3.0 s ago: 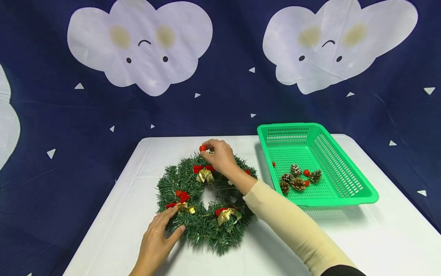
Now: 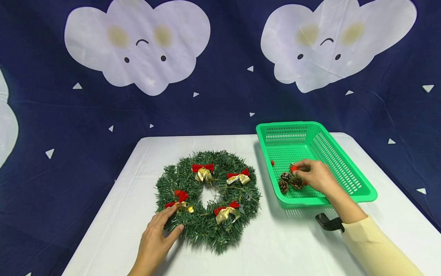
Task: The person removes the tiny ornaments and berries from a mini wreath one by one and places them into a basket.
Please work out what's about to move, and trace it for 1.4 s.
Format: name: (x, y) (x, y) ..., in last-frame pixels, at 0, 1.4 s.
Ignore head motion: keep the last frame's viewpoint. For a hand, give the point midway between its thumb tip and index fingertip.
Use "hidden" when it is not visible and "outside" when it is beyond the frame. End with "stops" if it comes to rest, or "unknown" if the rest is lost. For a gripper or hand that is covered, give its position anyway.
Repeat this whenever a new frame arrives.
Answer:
small red berry: (293, 168) (291, 189)

